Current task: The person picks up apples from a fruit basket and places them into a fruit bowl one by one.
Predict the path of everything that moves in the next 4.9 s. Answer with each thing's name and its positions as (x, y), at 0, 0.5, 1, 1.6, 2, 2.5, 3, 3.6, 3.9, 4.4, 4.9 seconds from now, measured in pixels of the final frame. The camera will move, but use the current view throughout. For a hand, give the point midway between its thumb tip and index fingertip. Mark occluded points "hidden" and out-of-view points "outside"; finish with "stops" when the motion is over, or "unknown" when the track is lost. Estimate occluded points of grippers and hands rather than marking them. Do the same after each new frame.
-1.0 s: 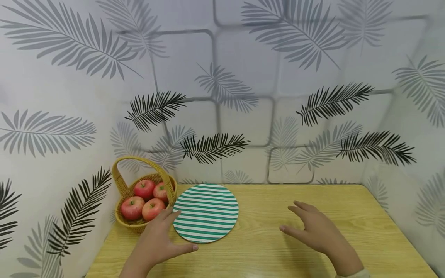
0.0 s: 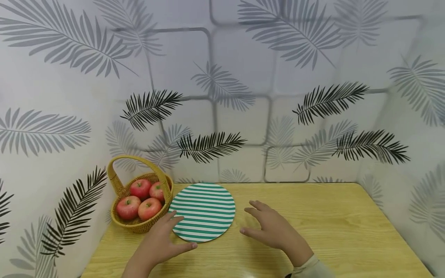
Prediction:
round green-and-white striped plate: (202, 212) (202, 212) (202, 212) (202, 212) (202, 212) (202, 212) (202, 212) (203, 214) (207, 217) (215, 221) (224, 224)
right hand: (242, 212) (229, 217) (218, 217) (209, 221) (209, 219) (209, 220) (209, 220) (211, 223) (214, 225) (222, 230) (231, 233)

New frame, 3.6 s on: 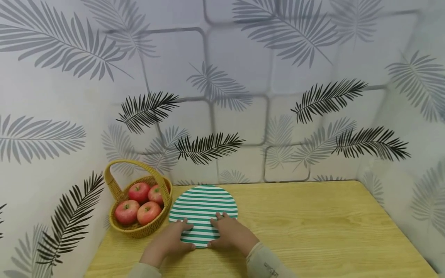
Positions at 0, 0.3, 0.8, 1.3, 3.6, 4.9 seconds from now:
round green-and-white striped plate: (203, 216) (207, 219) (215, 223) (224, 226) (274, 238) hidden
right hand: (211, 225) (214, 227) (222, 232) (231, 235) (280, 251) unknown

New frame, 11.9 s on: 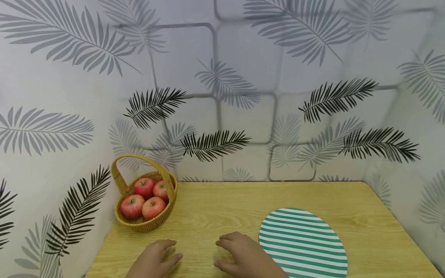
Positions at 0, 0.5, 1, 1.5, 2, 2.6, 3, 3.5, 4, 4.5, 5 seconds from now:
left hand: (185, 241) (185, 241) (181, 239) (175, 235) (166, 228) (152, 221) (148, 218) (145, 215) (144, 211) (144, 213) (143, 215)
right hand: (216, 244) (216, 244) (211, 239) (202, 233) (195, 228) (184, 220) (177, 213) (168, 211) (163, 214) (161, 205) (158, 206)

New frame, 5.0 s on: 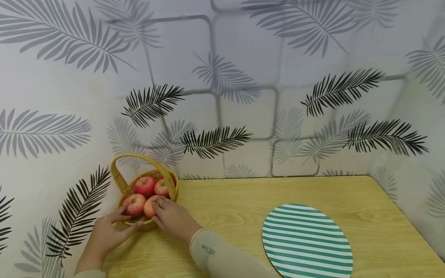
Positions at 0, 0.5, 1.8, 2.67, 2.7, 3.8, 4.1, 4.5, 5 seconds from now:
wicker basket of red apples: (147, 199) (147, 200) (152, 202) (163, 206) (164, 206) (181, 213) (187, 215) (197, 220) (207, 224)
left hand: (144, 214) (144, 214) (152, 219) (163, 224) (163, 224) (181, 232) (187, 236) (197, 241) (207, 249)
right hand: (159, 205) (159, 205) (167, 206) (178, 211) (179, 211) (197, 221) (203, 223) (213, 227) (224, 233)

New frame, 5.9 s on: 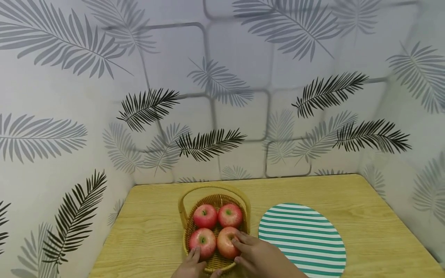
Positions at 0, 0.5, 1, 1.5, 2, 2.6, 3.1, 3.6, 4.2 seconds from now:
left hand: (216, 259) (211, 254) (209, 253) stops
right hand: (234, 240) (235, 239) (234, 239) (222, 236) (207, 234) (203, 233) (203, 234) (215, 234) (225, 234)

